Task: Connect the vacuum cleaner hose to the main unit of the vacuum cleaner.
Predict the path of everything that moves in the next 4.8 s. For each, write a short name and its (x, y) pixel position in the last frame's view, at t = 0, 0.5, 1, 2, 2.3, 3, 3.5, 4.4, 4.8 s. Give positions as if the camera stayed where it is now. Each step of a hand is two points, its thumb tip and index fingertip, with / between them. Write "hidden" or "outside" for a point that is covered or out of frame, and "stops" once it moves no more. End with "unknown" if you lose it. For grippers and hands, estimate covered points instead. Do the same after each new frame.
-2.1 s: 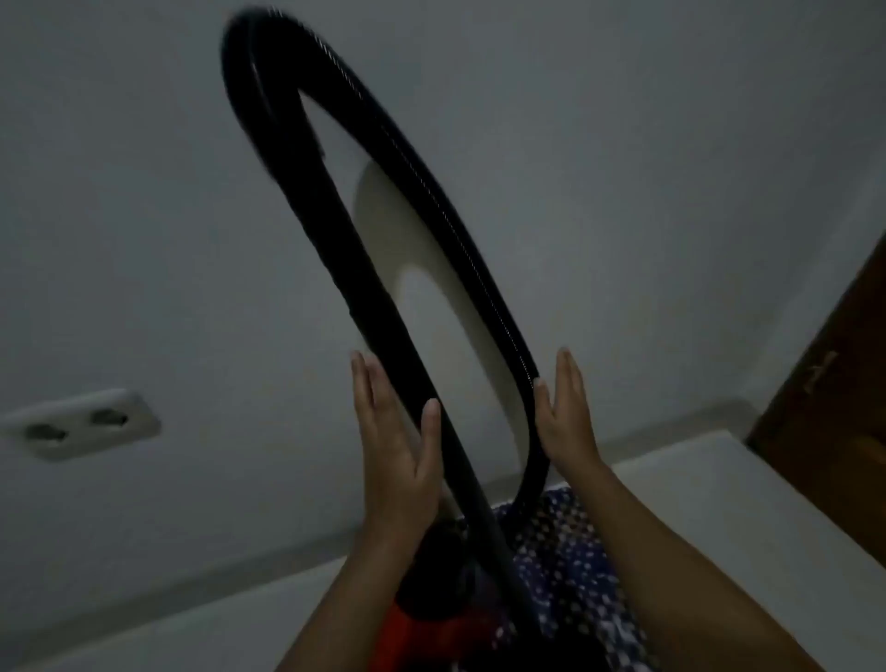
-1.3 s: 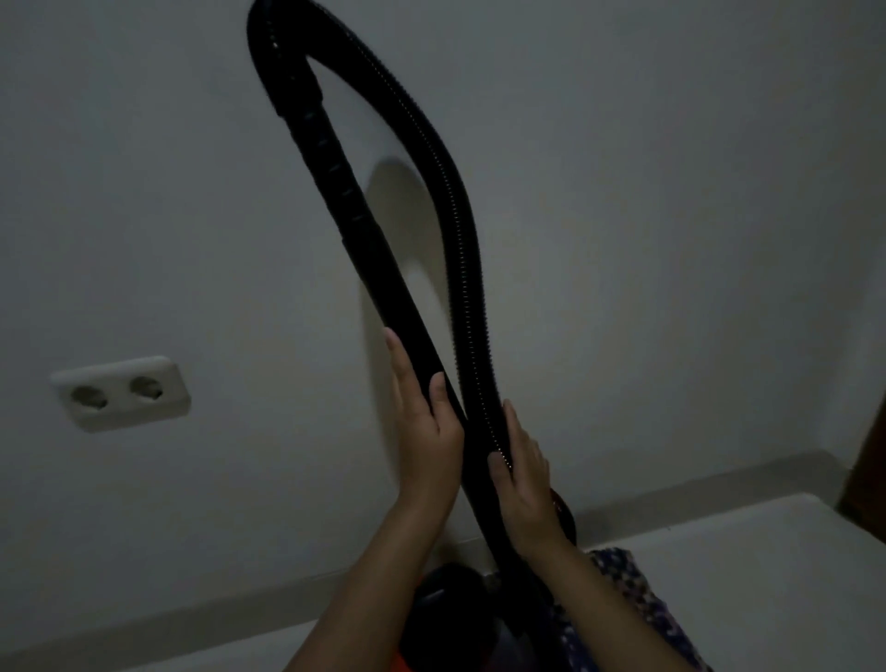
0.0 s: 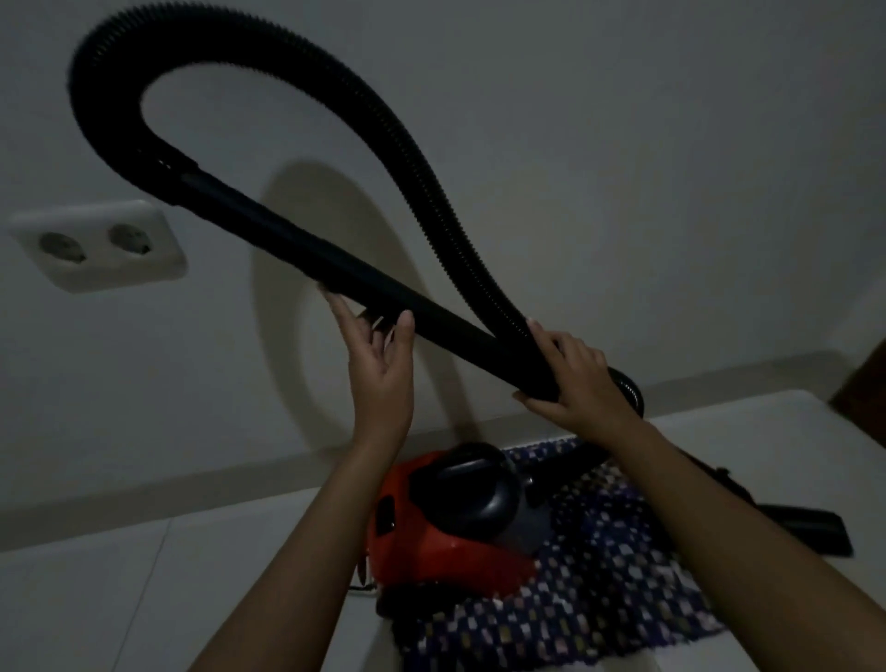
red and black vacuum canister: (454, 527) (460, 526) (414, 545) hidden hidden outside outside outside outside
black vacuum wand with hose and floor nozzle: (485, 353) (509, 355) (522, 141) hidden hidden outside outside outside outside
left hand: (411, 322)/(337, 283) (483, 476)/(489, 441) (466, 467)/(488, 419) unknown
right hand: (512, 390)/(525, 314) (520, 385)/(537, 316) (521, 264)/(550, 164) unknown

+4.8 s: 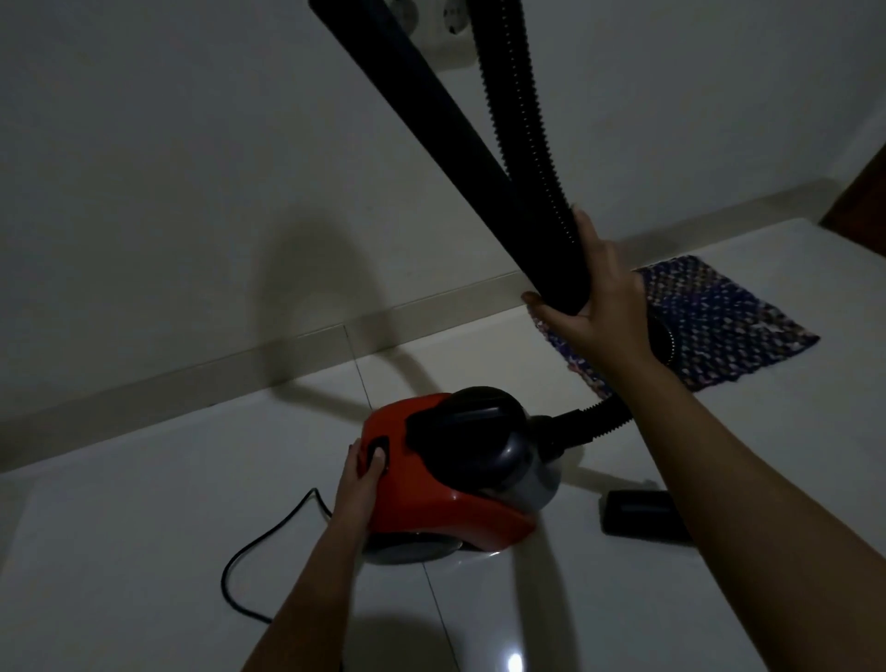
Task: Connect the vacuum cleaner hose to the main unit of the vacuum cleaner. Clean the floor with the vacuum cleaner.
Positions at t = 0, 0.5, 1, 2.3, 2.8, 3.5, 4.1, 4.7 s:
black vacuum wand with hose and floor nozzle: (547, 270) (527, 274) (509, 283) (501, 320) (529, 397) (698, 524) outside outside
left hand: (385, 440)/(369, 436) (386, 448)/(369, 445) (384, 443)/(374, 444) (462, 300)/(484, 282) (496, 393)/(535, 364) (709, 560)/(755, 492) outside outside
right hand: (525, 290)/(574, 205) (503, 291)/(548, 211) (489, 304)/(531, 218) (511, 354)/(538, 270) (549, 422)/(547, 367) (693, 491)/(740, 508) (844, 576)/(808, 569) (863, 564)/(871, 561)

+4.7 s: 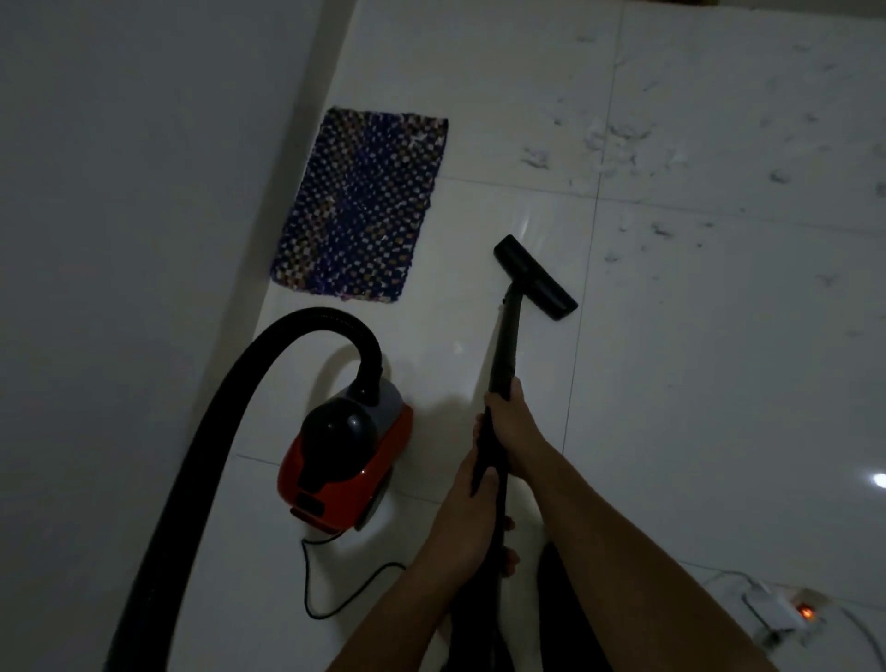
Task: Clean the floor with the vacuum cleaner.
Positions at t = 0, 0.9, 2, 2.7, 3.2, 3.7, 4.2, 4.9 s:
black vacuum wand with hose and floor nozzle: (498, 402) (562, 245) (594, 35) outside outside (614, 4) outside (669, 4)
left hand: (501, 460)/(493, 435) (583, 270)/(581, 274) (607, 27)/(609, 41) outside outside outside/(625, 3) outside outside/(676, 14)
right hand: (484, 398)/(493, 374) (540, 258)/(554, 236) (575, 58)/(590, 46) outside outside (593, 29)/(606, 18) (553, 6)/outside (647, 27)/(662, 16)

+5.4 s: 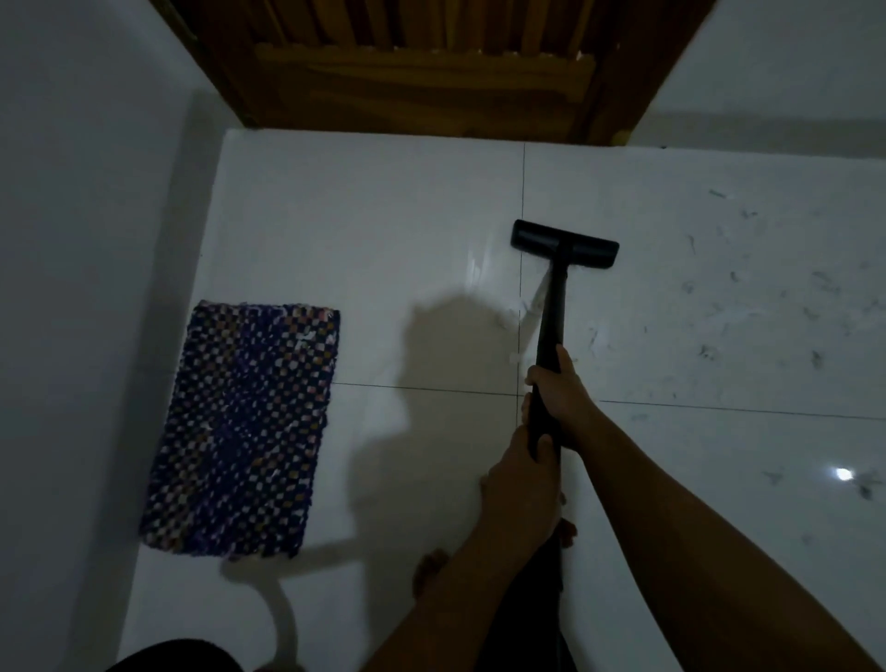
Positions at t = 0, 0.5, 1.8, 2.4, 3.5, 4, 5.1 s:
black vacuum wand with hose and floor nozzle: (545, 381) (552, 453) outside outside outside outside outside
left hand: (544, 425)/(547, 421) (563, 528)/(559, 503) outside outside outside outside outside
right hand: (527, 381)/(551, 341) (527, 449)/(552, 399) (569, 655)/(587, 575) outside outside outside outside

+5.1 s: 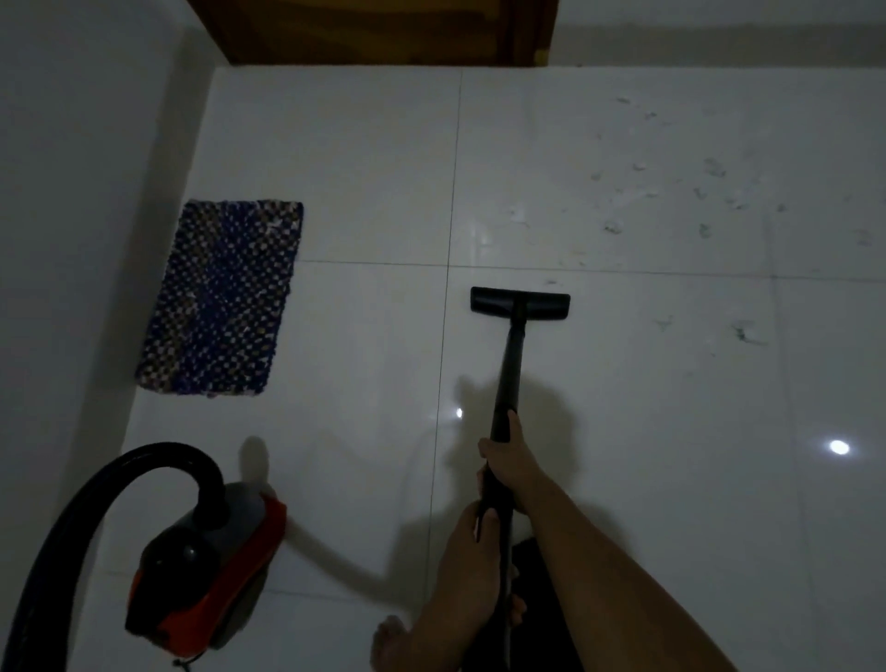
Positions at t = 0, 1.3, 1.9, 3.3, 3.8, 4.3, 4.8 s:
black vacuum wand with hose and floor nozzle: (500, 441) (554, 163) (638, 91) (678, 174) (679, 235) (692, 274) (681, 347)
left hand: (495, 498)/(509, 497) (554, 169)/(555, 179) (648, 91)/(646, 107) (694, 176)/(698, 198) (703, 245)/(708, 262) (725, 299)/(753, 302) (713, 385)/(726, 392)
right hand: (482, 447)/(508, 405) (535, 182)/(557, 165) (618, 109)/(635, 94) (648, 191)/(667, 175) (650, 250)/(666, 228) (657, 293)/(670, 263) (645, 359)/(658, 324)

